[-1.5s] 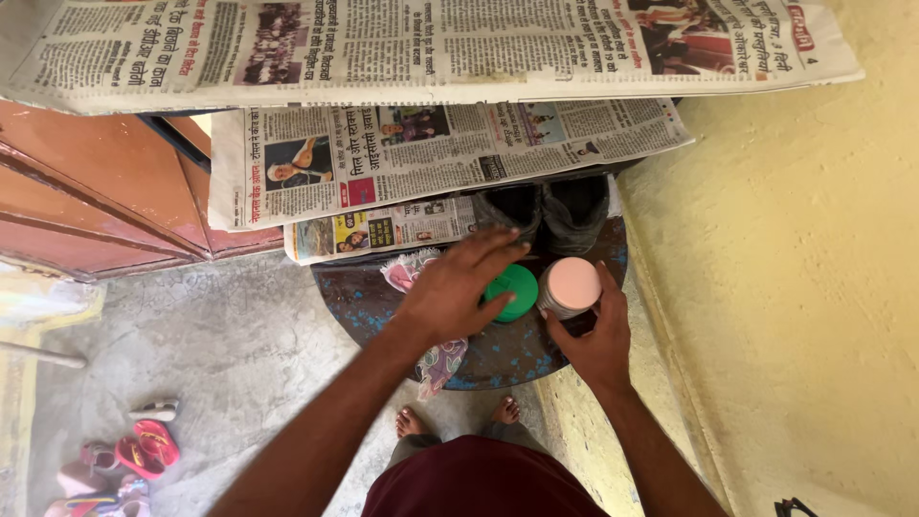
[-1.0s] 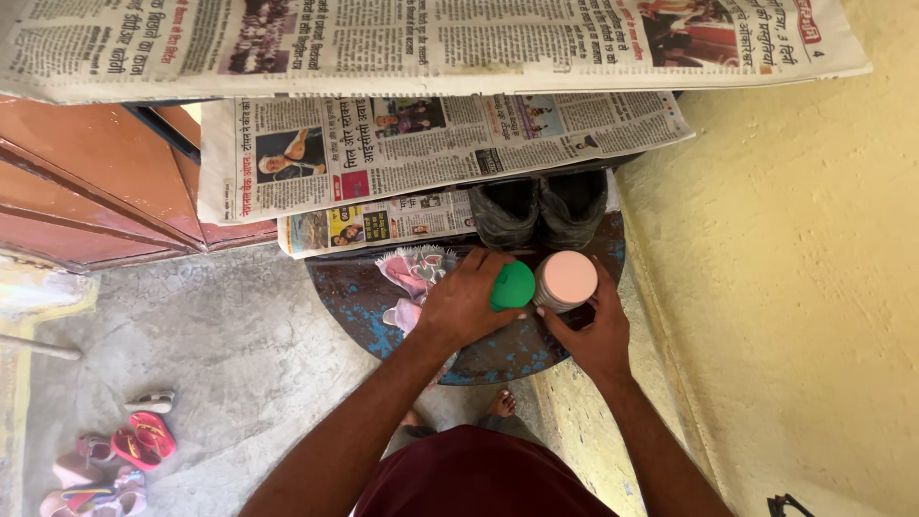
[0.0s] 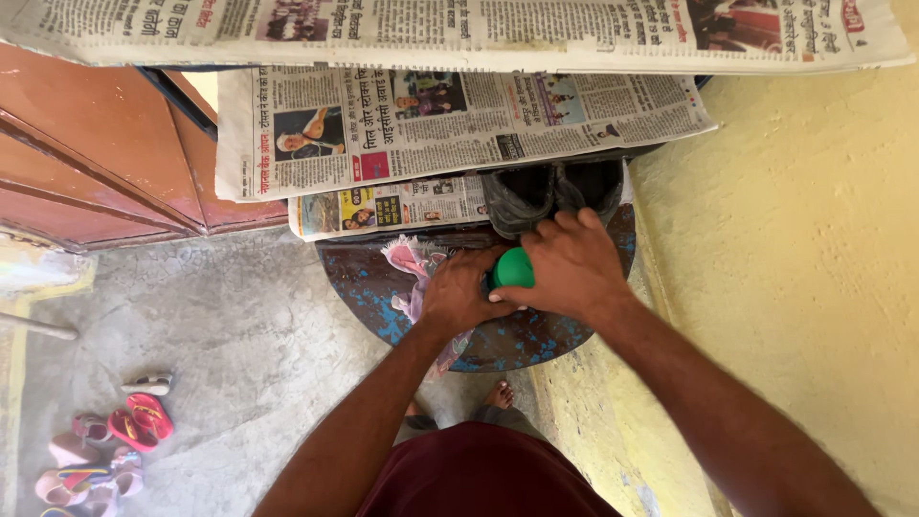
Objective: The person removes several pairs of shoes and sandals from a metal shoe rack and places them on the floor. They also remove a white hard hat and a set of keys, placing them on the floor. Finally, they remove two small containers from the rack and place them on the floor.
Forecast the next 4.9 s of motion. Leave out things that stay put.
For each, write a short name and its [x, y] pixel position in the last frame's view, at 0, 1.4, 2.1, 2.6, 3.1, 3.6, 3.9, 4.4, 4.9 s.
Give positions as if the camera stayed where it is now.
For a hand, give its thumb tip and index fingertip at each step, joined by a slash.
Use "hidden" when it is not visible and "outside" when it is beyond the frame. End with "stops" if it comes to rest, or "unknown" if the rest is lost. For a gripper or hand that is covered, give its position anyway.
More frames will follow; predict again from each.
green-lidded container: [513, 271] [517, 272] [512, 273] [516, 277] [519, 281] [534, 285] hidden hidden hidden
pink-lidded jar: hidden hidden hidden hidden [582, 279] [610, 279] [584, 281] [581, 279] [560, 270]
left hand: [516, 308]/[505, 246] [517, 308]/[499, 245] [519, 311]/[495, 245] [518, 311]/[496, 245] [527, 320]/[501, 243] [569, 331]/[555, 254] [586, 327]/[566, 231] [576, 329]/[566, 235] [559, 316]/[540, 227]
right hand: [506, 301]/[532, 248] [505, 300]/[528, 253] [512, 297]/[526, 255] [511, 292]/[520, 253] [595, 312]/[576, 249] [609, 317]/[600, 238] [587, 333]/[576, 239] [570, 288]/[617, 243] [568, 317]/[562, 234]

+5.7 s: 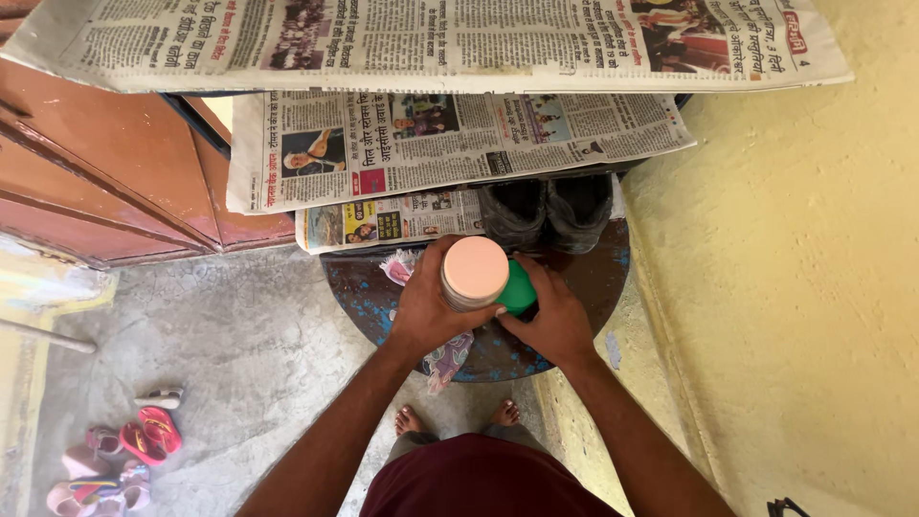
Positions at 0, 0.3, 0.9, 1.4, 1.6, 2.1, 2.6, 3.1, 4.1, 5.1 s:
green-lidded container: [517, 289] [564, 280] [551, 270] [556, 278] [553, 279] [545, 282] [541, 285] [541, 283] [579, 348] [633, 299]
pink-lidded jar: [474, 274] [470, 277] [509, 287] hidden hidden hidden hidden hidden [538, 346] [594, 310]
left hand: [498, 311]/[461, 236] [491, 313]/[452, 241] [536, 322]/[513, 252] [551, 325]/[529, 258] [548, 325]/[524, 256] [542, 319]/[524, 258] [533, 321]/[527, 255] [530, 324]/[535, 257] [559, 385]/[579, 318] [622, 338]/[632, 273]
right hand: [498, 314]/[520, 254] [538, 307]/[578, 238] [525, 304]/[573, 228] [531, 309]/[568, 248] [527, 310]/[565, 248] [524, 316]/[557, 261] [518, 315]/[559, 271] [519, 333]/[558, 275] [548, 377]/[595, 338] [604, 335]/[646, 293]

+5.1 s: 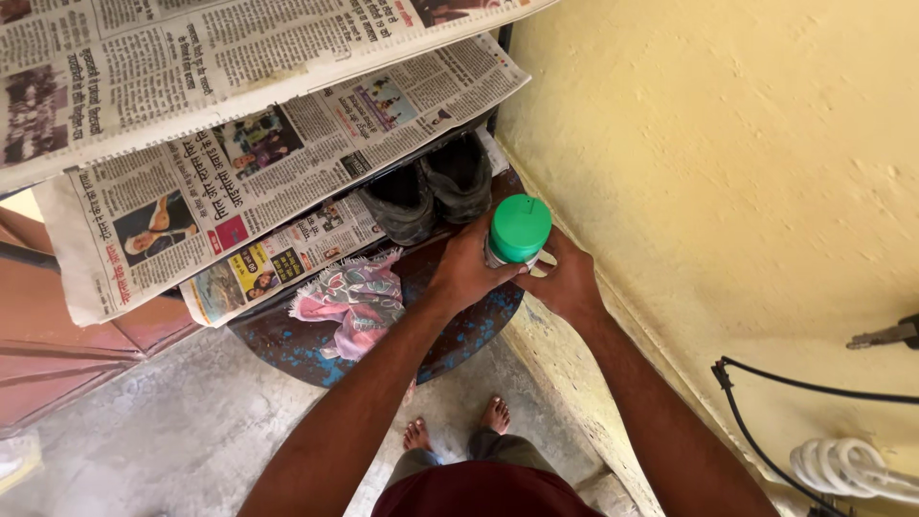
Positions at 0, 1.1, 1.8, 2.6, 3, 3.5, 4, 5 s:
green-lidded container: [518, 230] [579, 358] [523, 392] [494, 395] [498, 390] [485, 387] stops
pink-lidded jar: [494, 256] hidden hidden hidden hidden [472, 407] stops
left hand: [525, 270]/[509, 207] [573, 395]/[580, 344] [530, 411]/[535, 371] [512, 398]/[511, 366] [512, 393]/[513, 362] [501, 399]/[479, 355] [496, 425]/[496, 393] [307, 442]/[278, 375]
right hand: [512, 274]/[532, 220] [569, 392]/[603, 368] [527, 410]/[549, 391] [506, 396]/[522, 376] [505, 390]/[527, 371] [499, 415]/[535, 386] [502, 422]/[530, 395] [406, 443]/[454, 385]

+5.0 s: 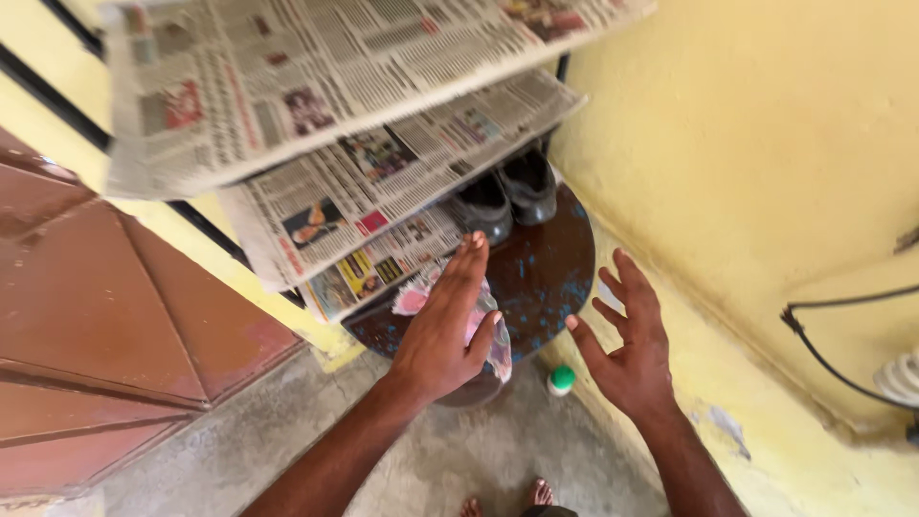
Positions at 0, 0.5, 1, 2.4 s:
pair of black shoes: [505, 198] [505, 198] [495, 204] [528, 250]
left hand: [493, 316]/[480, 243] [470, 216]/[454, 156] [487, 233]/[492, 205] [454, 231]/[454, 168]
right hand: [572, 324]/[621, 255] [526, 226]/[534, 184] [493, 172]/[511, 173] [539, 238]/[561, 244]

